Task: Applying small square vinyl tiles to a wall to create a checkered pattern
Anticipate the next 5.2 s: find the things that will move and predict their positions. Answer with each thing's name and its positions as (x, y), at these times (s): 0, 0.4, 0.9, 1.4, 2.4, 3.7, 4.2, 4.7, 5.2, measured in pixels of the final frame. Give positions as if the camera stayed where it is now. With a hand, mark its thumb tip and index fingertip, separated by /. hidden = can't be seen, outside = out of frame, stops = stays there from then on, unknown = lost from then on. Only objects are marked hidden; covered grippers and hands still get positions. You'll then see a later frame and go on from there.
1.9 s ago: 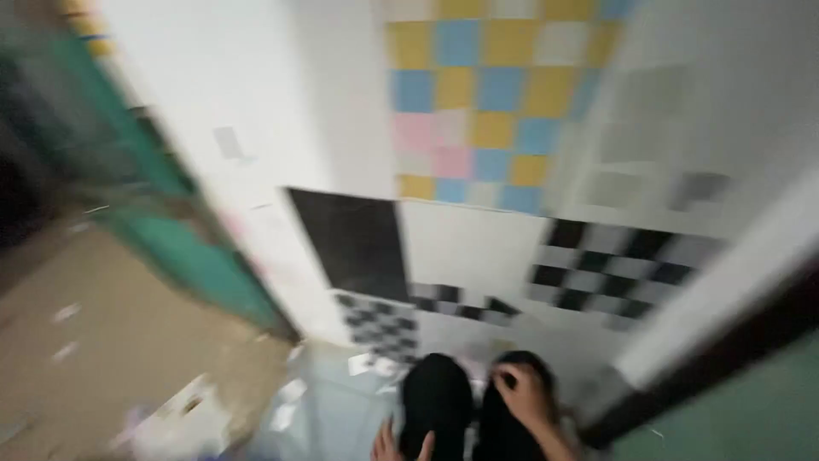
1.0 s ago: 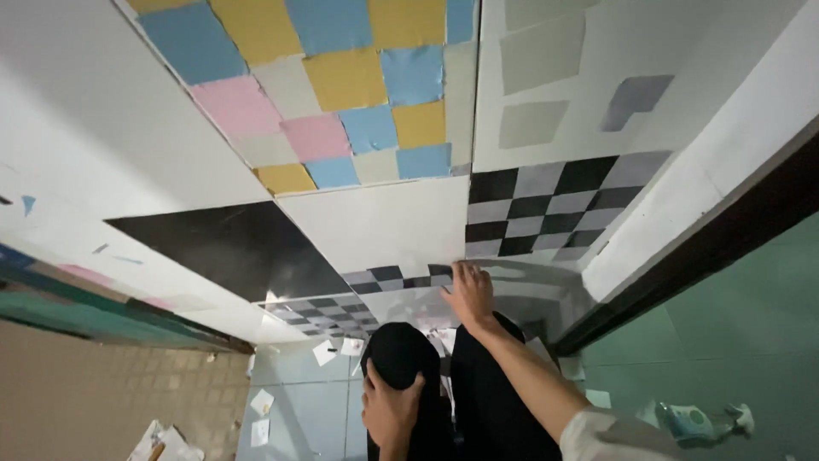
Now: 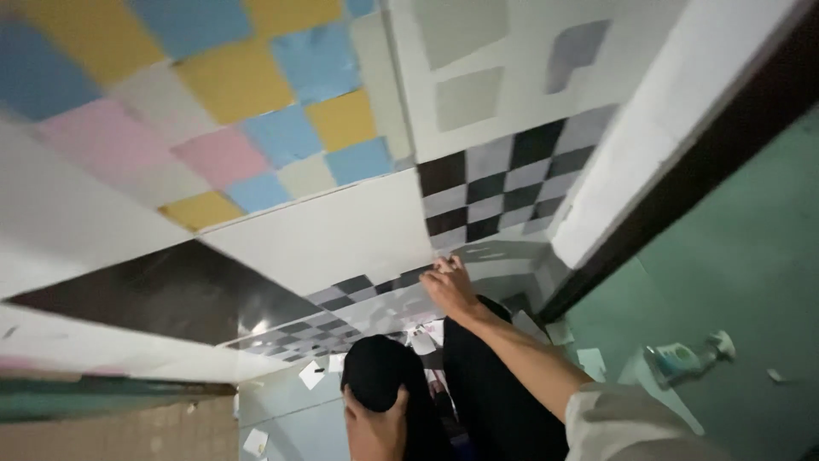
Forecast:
black square vinyl tile: (413, 275) (424, 274) (444, 264) (475, 283) (539, 236) (523, 226) (527, 225) (524, 226) (518, 230)
left hand: (404, 390)/(344, 388) (403, 371)/(351, 354) (423, 294)/(405, 267) (460, 300)/(460, 282) (511, 243)/(504, 247) (496, 237)/(493, 251) (507, 233)/(499, 253) (505, 232)/(490, 243) (498, 238)/(487, 248)
right hand: (428, 280)/(427, 281) (432, 279)/(425, 279) (439, 269)/(434, 274) (464, 298)/(452, 281) (530, 237)/(536, 227) (521, 225)/(527, 226) (523, 224)/(527, 226) (520, 225)/(533, 229) (515, 230)/(531, 231)

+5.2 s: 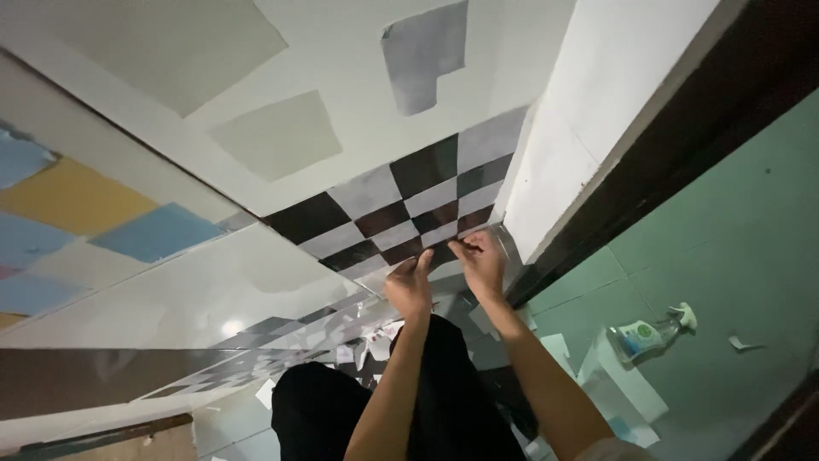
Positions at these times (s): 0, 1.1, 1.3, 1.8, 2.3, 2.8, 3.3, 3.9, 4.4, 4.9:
black square vinyl tile: (442, 254) (440, 252) (440, 251) (441, 248) (436, 252) (422, 259) stops
left hand: (430, 253)/(420, 264) (429, 254)/(418, 265) (430, 254)/(418, 264) (432, 255)/(422, 267) (432, 257)/(418, 263) (393, 350)/(395, 351) (384, 379)/(392, 378) (206, 347)/(219, 351) (223, 348)/(212, 345) (201, 352)/(214, 350)
right hand: (447, 244)/(465, 241) (448, 243)/(469, 243) (450, 244)/(469, 245) (447, 247)/(472, 246) (437, 260)/(438, 255) (412, 278)/(399, 267) (417, 264)/(407, 270) (377, 366)/(376, 362) stops

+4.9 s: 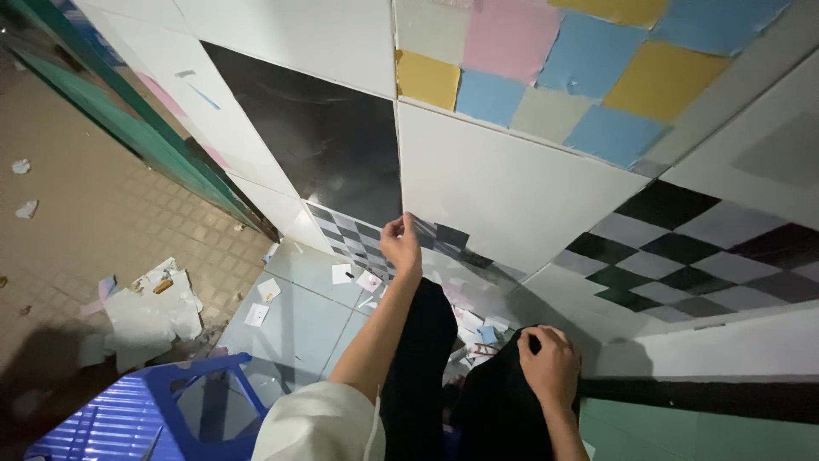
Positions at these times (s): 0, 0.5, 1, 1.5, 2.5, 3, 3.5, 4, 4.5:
light grey square vinyl tile: (424, 227) (422, 230) (418, 228) (413, 233) (522, 334) (509, 339) (522, 344) (591, 295) (595, 294)
left hand: (405, 214)/(407, 220) (405, 224)/(403, 225) (407, 237)/(405, 240) (400, 244)/(398, 244) (498, 333)/(507, 329) (482, 335)/(486, 336) (520, 340)/(503, 316) (584, 292)/(567, 281) (586, 282)/(582, 282)
right hand: (524, 336)/(522, 337) (524, 335)/(524, 334) (526, 336)/(526, 336) (530, 335)/(528, 336) (520, 354)/(548, 312) (523, 336)/(531, 332) (539, 345)/(545, 339) (603, 307)/(611, 307) (612, 294)/(617, 298)

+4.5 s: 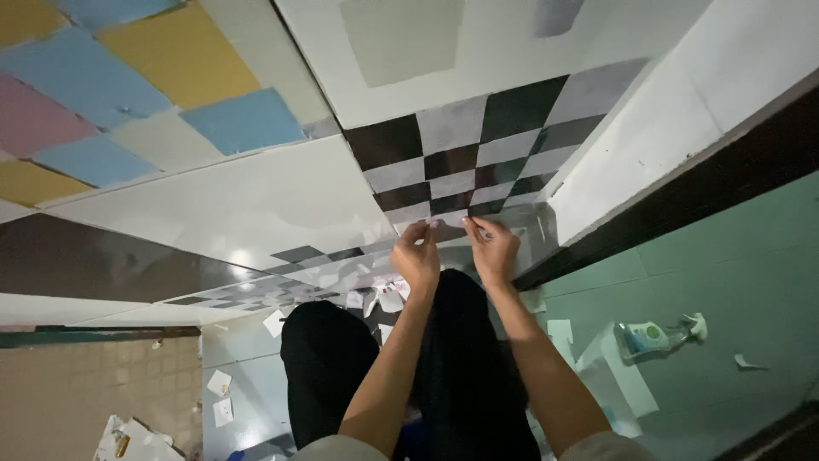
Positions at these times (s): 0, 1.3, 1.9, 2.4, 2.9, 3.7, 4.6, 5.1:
left hand: (433, 223)/(431, 224) (436, 218)/(430, 227) (438, 225)/(431, 231) (437, 229)/(430, 233) (348, 266)/(346, 265) (319, 270)/(304, 261) (308, 274)/(295, 269) (299, 269)/(285, 268)
right hand: (462, 218)/(470, 217) (462, 208)/(469, 221) (460, 217)/(467, 223) (460, 217)/(473, 224) (420, 244)/(425, 236) (408, 297)/(414, 291) (407, 300)/(410, 297) (406, 302)/(409, 298)

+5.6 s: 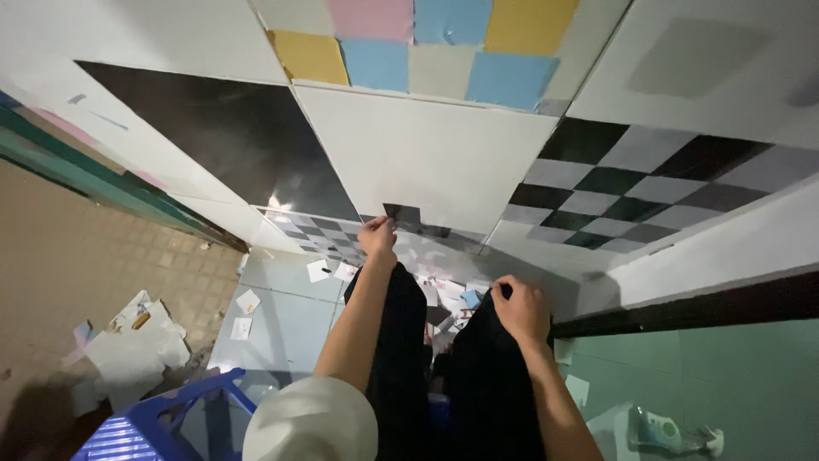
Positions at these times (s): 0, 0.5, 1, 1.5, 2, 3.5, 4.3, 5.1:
black square vinyl tile: (402, 214) (403, 214) (405, 213) (409, 216) (410, 220) (414, 223) (478, 281) (529, 253)
left hand: (392, 221)/(384, 220) (398, 220)/(391, 219) (407, 221)/(400, 222) (410, 228)/(405, 231) (408, 235)/(405, 238) (408, 243)/(409, 241) (461, 296)/(461, 298) (515, 252)/(505, 268)
right hand: (497, 288)/(499, 289) (499, 285)/(502, 285) (500, 288)/(501, 284) (545, 249)/(545, 248) (592, 255)/(584, 251) (597, 260)/(598, 255) (484, 263)/(485, 263) (543, 242)/(540, 243)

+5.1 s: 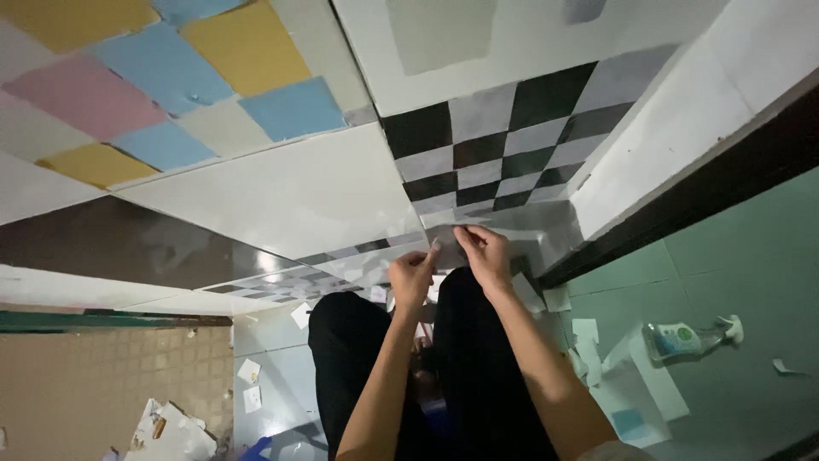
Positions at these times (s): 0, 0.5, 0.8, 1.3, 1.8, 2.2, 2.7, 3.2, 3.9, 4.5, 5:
black square vinyl tile: (447, 245) (440, 237) (440, 229) stops
left hand: (438, 246)/(437, 264) (433, 227)/(430, 232) (429, 220)/(430, 226) (431, 214)/(429, 222) (429, 215)/(428, 227) (435, 230)/(429, 236) (429, 231)/(429, 234) (427, 229)/(426, 238) (375, 264)/(371, 265) (387, 261)/(392, 263) (352, 249)/(362, 258)
right hand: (458, 227)/(460, 227) (451, 221)/(456, 225) (453, 215)/(459, 219) (455, 212)/(454, 224) (456, 210)/(464, 236) (448, 218)/(457, 233) (449, 223)/(457, 234) (452, 209)/(458, 227) (459, 215)/(451, 239) (448, 277)/(446, 271) (447, 271)/(448, 268)

